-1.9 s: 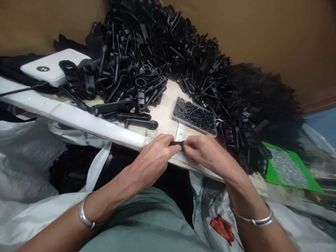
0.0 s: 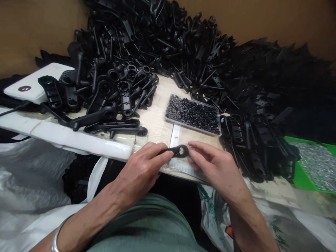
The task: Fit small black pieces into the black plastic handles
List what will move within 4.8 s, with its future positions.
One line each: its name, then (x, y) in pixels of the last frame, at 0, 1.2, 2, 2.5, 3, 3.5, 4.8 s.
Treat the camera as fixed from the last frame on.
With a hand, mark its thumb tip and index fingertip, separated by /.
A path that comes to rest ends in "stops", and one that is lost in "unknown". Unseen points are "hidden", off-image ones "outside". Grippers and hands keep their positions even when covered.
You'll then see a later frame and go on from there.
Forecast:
black plastic handle with ring end: (170, 152) (162, 142) (168, 138) stops
small black insert piece: hidden hidden hidden hidden (179, 141) (176, 147) (174, 149)
left hand: (158, 160)/(174, 155) (152, 149)/(165, 145) (169, 144)/(178, 146) (168, 144)/(170, 141) (175, 146)/(171, 141) (175, 149)/(171, 144) (175, 151)/(170, 147)
right hand: (191, 150)/(187, 144) (175, 154)/(171, 156) (185, 128)/(181, 135) (193, 114)/(188, 115) (181, 142)/(179, 137) (181, 149)/(181, 147) (176, 152)/(176, 150)

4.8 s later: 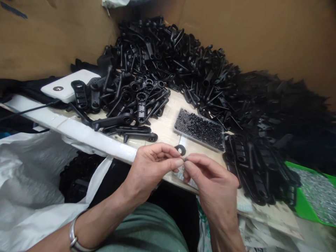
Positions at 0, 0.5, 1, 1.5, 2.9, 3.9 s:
black plastic handle with ring end: (175, 150) (175, 150) (172, 151) (179, 162) (179, 161) (182, 160)
small black insert piece: (185, 159) (185, 160) (193, 160) (189, 163) hidden hidden
left hand: (187, 160)/(182, 156) (188, 163)/(185, 160) (164, 158)/(170, 155) (170, 166)/(180, 166) (171, 167)/(176, 172) (173, 167)/(184, 168)
right hand: (186, 162)/(187, 160) (189, 165)/(186, 163) (196, 163)/(193, 163) (193, 167)/(189, 168) (188, 164)/(190, 176) (201, 164)/(206, 152)

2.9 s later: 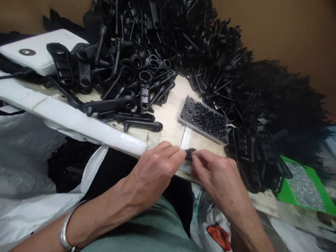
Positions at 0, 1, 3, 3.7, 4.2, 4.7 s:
black plastic handle with ring end: (186, 154) (193, 154) (282, 139) hidden hidden hidden
black plastic handle with ring end: (143, 125) (143, 125) (143, 125) (146, 123) (173, 143) (179, 142)
left hand: (178, 160)/(183, 165) (181, 161)/(193, 162) (159, 148)/(172, 133) (146, 121)/(149, 121) (176, 147)/(177, 150) (184, 149)/(185, 152)
right hand: (194, 157)/(196, 169) (210, 158)/(213, 145) (286, 136)/(287, 115) (277, 142)/(260, 133) (217, 130)/(211, 128) (208, 123)/(204, 124)

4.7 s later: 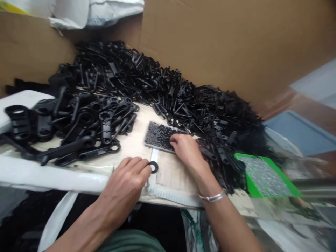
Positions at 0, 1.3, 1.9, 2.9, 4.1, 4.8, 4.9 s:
black plastic handle with ring end: (146, 167) (142, 178) stops
small black insert piece: hidden hidden hidden (162, 135) (161, 139) (161, 151) (160, 151)
left hand: (149, 173)/(152, 175) (154, 141)/(154, 147) (154, 137)/(154, 146) (163, 137)/(162, 135) (162, 139)/(158, 134) (164, 154)/(159, 147) (164, 155)/(159, 148)

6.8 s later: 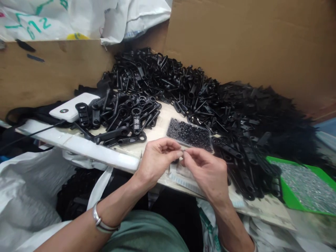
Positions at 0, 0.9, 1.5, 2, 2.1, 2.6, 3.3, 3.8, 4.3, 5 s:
small black insert piece: (183, 152) (184, 161) (180, 164) (178, 162) (179, 161) (184, 166) (185, 167) (187, 167) (181, 165) hidden
left hand: (186, 153)/(182, 148) (164, 162)/(168, 157) (167, 167)/(170, 160) (164, 166)/(171, 161) (163, 166)/(171, 161) (172, 158)/(174, 158) (171, 157)/(177, 161) (170, 164)/(175, 159) (164, 169)/(170, 165) (162, 170)/(170, 165)
right hand: (185, 153)/(183, 153) (186, 162)/(185, 163) (184, 166)/(181, 168) (182, 164)/(180, 166) (183, 163)/(180, 165) (188, 167)/(185, 169) (189, 168)/(187, 171) (192, 169)/(190, 171) (185, 166)/(182, 168) (177, 167)/(177, 172)

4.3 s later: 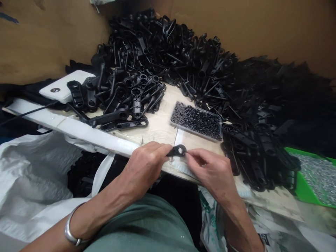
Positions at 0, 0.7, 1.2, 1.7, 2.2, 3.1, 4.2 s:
black plastic handle with ring end: (172, 151) (172, 151) (172, 151) (173, 151) (172, 149) (178, 157) (182, 158)
left hand: (166, 156)/(173, 153) (164, 157)/(172, 153) (165, 158)/(173, 151) (165, 157)/(173, 154) (164, 154)/(171, 158) (174, 166)/(182, 163) (178, 165)/(184, 156)
right hand: (190, 154)/(187, 156) (181, 154)/(180, 160) (182, 153)/(183, 162) (181, 154)/(183, 162) (183, 155)/(178, 159) (181, 154)/(185, 147) (192, 156)/(191, 142)

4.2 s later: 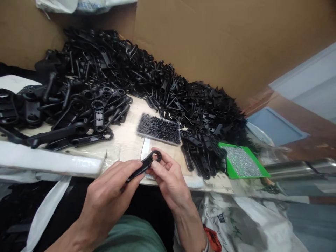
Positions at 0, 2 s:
left hand: (141, 174)/(145, 164) (91, 129)/(102, 132)

